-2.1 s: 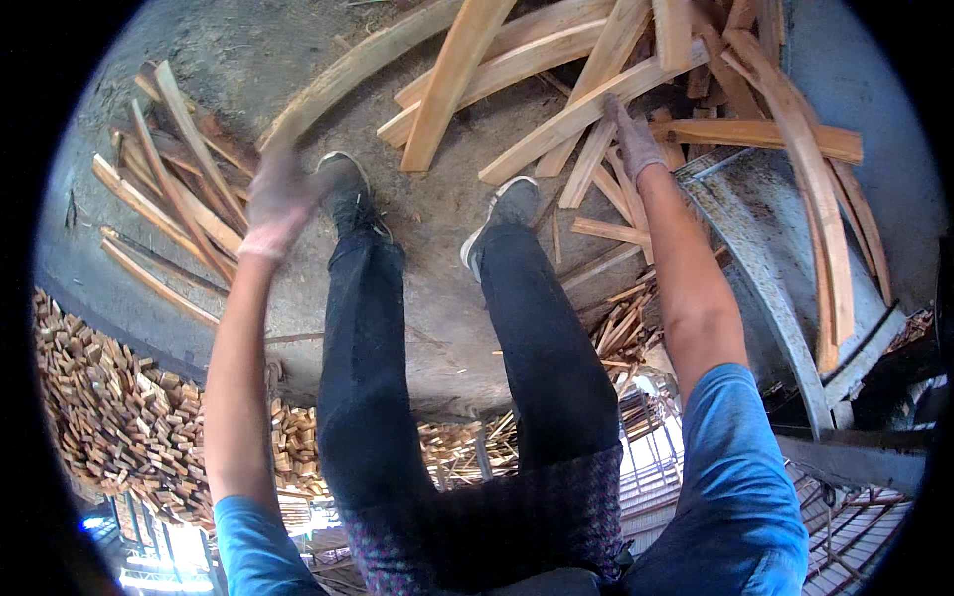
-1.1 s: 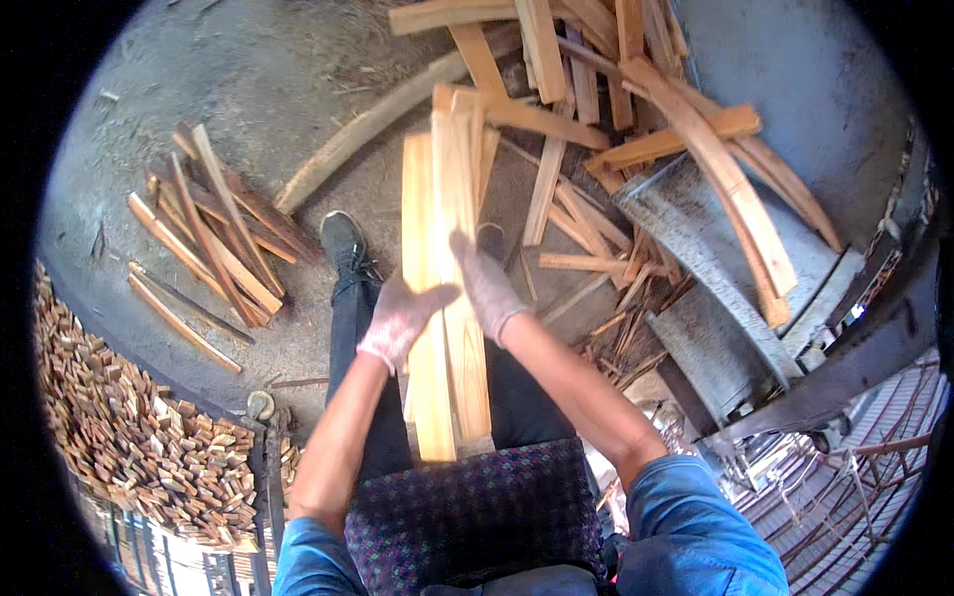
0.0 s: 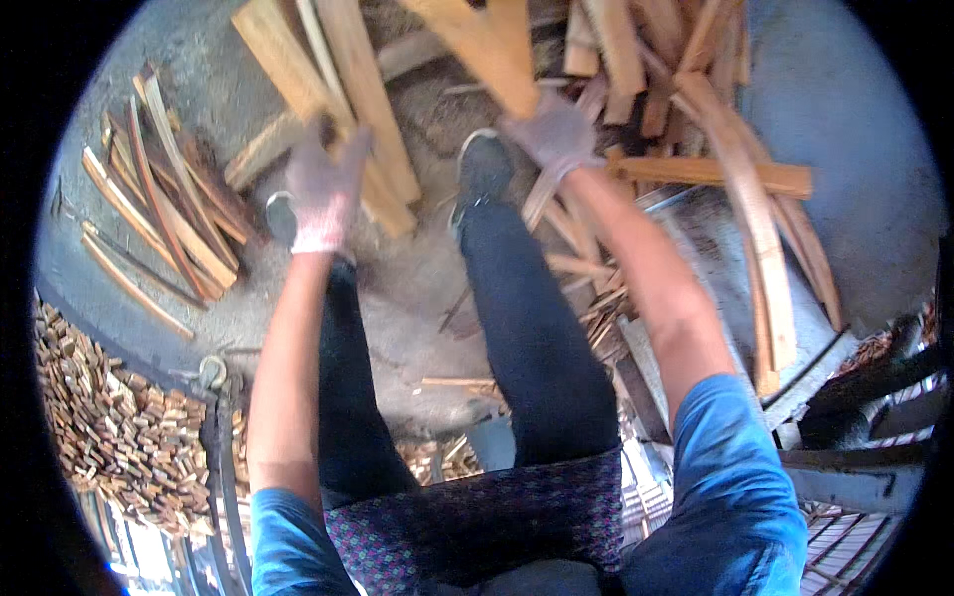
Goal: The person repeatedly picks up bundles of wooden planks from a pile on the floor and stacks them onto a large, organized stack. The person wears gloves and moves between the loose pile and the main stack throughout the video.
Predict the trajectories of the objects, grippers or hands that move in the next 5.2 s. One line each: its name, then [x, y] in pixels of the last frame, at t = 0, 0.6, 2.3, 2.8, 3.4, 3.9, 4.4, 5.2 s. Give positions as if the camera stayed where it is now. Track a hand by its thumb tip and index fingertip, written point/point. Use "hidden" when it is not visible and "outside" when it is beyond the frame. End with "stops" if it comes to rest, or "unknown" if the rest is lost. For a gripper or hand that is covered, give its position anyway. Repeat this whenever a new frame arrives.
bundle of wooden planks: [331, 112] [323, 82] stops
flat orange-brown wooden plank: [470, 45] [345, 52] hidden hidden hidden hidden hidden hidden
long wooden plank: hidden hidden [783, 200] [784, 196] [373, 38] [361, 46] hidden hidden
left hand: [373, 127]/[334, 116] [491, 123]/[449, 95] [291, 92]/[266, 84] [316, 136]/[266, 133] [433, 60]/[417, 67] [511, 48]/[466, 15] [480, 85]/[484, 55] [350, 148]/[290, 132]
right hand: [509, 117]/[534, 106] outside [466, 173]/[483, 132] [703, 125]/[726, 109] [550, 28]/outside [642, 51]/[670, 32] [505, 64]/[518, 51] outside

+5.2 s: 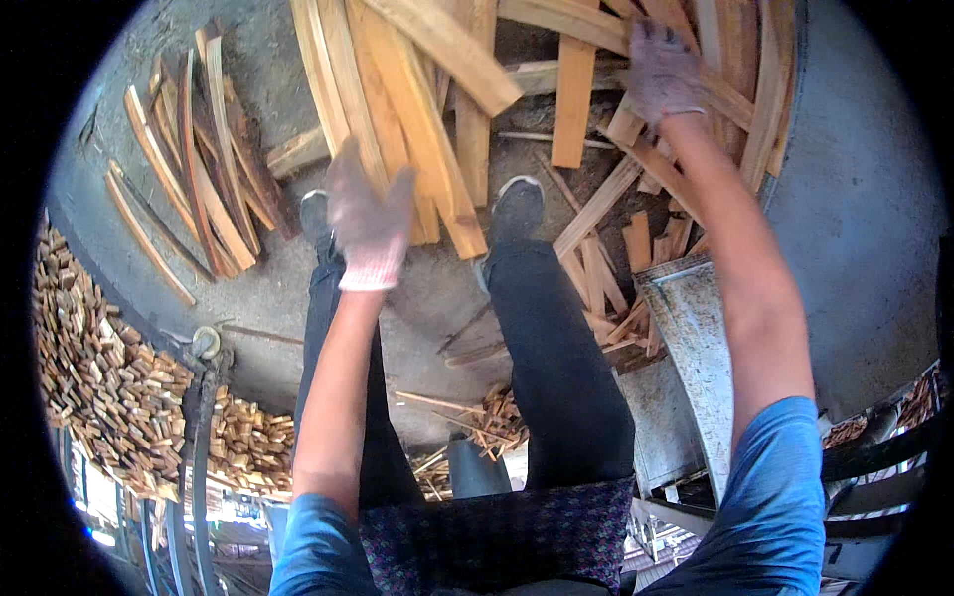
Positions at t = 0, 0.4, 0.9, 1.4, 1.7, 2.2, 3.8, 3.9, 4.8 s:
pale wooden plank: hidden hidden hidden hidden hidden hidden [679, 61] [679, 61] [638, 75]
left hand: [404, 172]/[350, 142] [440, 53]/[454, 2] [397, 151]/[408, 117] [615, 98]/[627, 74] [678, 84]/[614, 44] [564, 107]/[567, 62] [385, 94]/[325, 86] [378, 100]/[322, 89] [565, 109]/[529, 75]
right hand: [627, 60]/[636, 21] [603, 90]/[611, 61] [514, 54]/[543, 14] [713, 104]/[736, 125] [691, 130]/[706, 114] [579, 141]/[605, 129] [523, 83]/[550, 82] [503, 97]/[531, 95] [610, 62]/[620, 72]

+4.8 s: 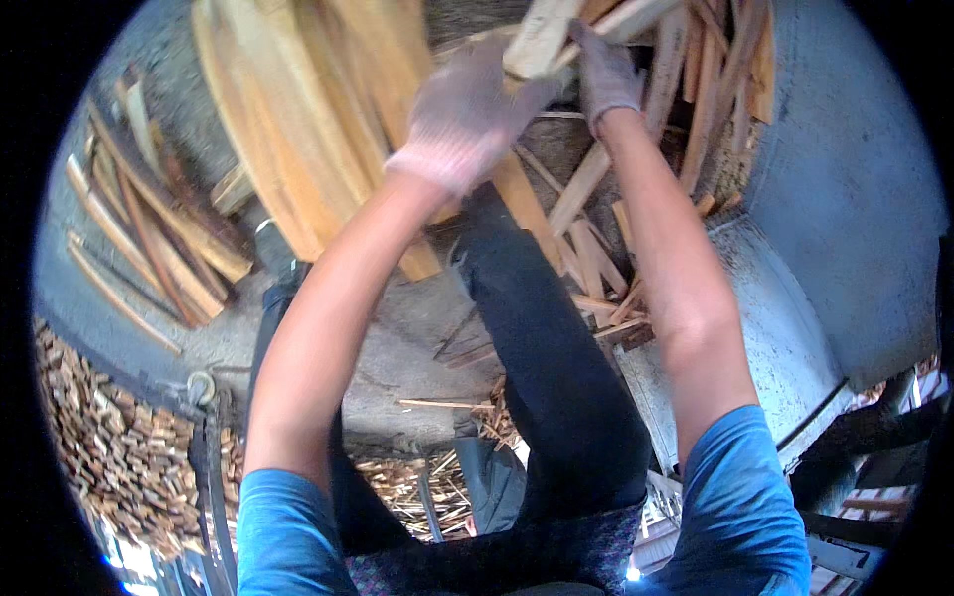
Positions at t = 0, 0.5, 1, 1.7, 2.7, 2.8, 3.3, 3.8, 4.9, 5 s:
bundle of wooden planks: [320, 119] [320, 119] [322, 153] [341, 152] [374, 148] [368, 153] [351, 225] [160, 575] hidden hidden
pale wooden plank: [611, 30] [618, 148] hidden hidden hidden hidden hidden hidden hidden hidden
left hand: [528, 79]/[479, 46] [586, 171]/[579, 165] [345, 257]/[327, 250] [229, 172]/[227, 147] [248, 82]/[278, 73] [252, 82]/[280, 71] [208, 237]/[237, 206] unknown
right hand: [576, 19]/[588, 30] [614, 90]/[593, 95] [462, 176]/[512, 154] [500, 48]/[504, 30] outside/[399, 10] outside/[387, 13] [408, 49]/[411, 61] unknown

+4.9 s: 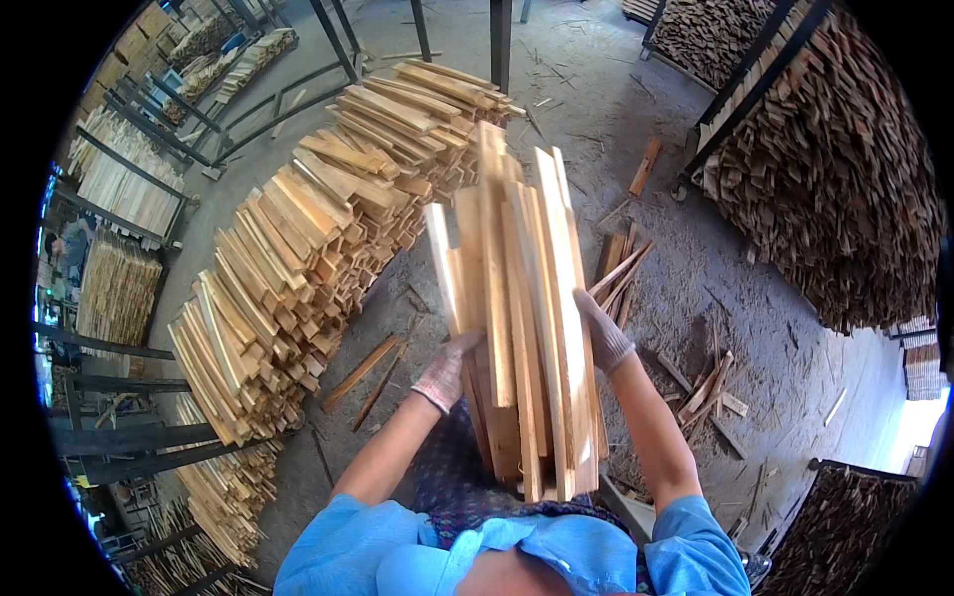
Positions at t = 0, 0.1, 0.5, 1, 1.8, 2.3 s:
bundle of wooden planks: [519, 320] [502, 293] [445, 187] [435, 93] [440, 97] [449, 112]
left hand: [477, 330]/[489, 331] [463, 298]/[477, 299] [408, 193]/[421, 203] [404, 89]/[398, 107] [440, 84]/[429, 104] [475, 114]/[457, 121]
right hand: [576, 291]/[552, 300] [552, 249]/[532, 265] [468, 130]/[461, 156] [437, 49]/[451, 59] [457, 77]/[468, 69] [476, 98]/[483, 105]

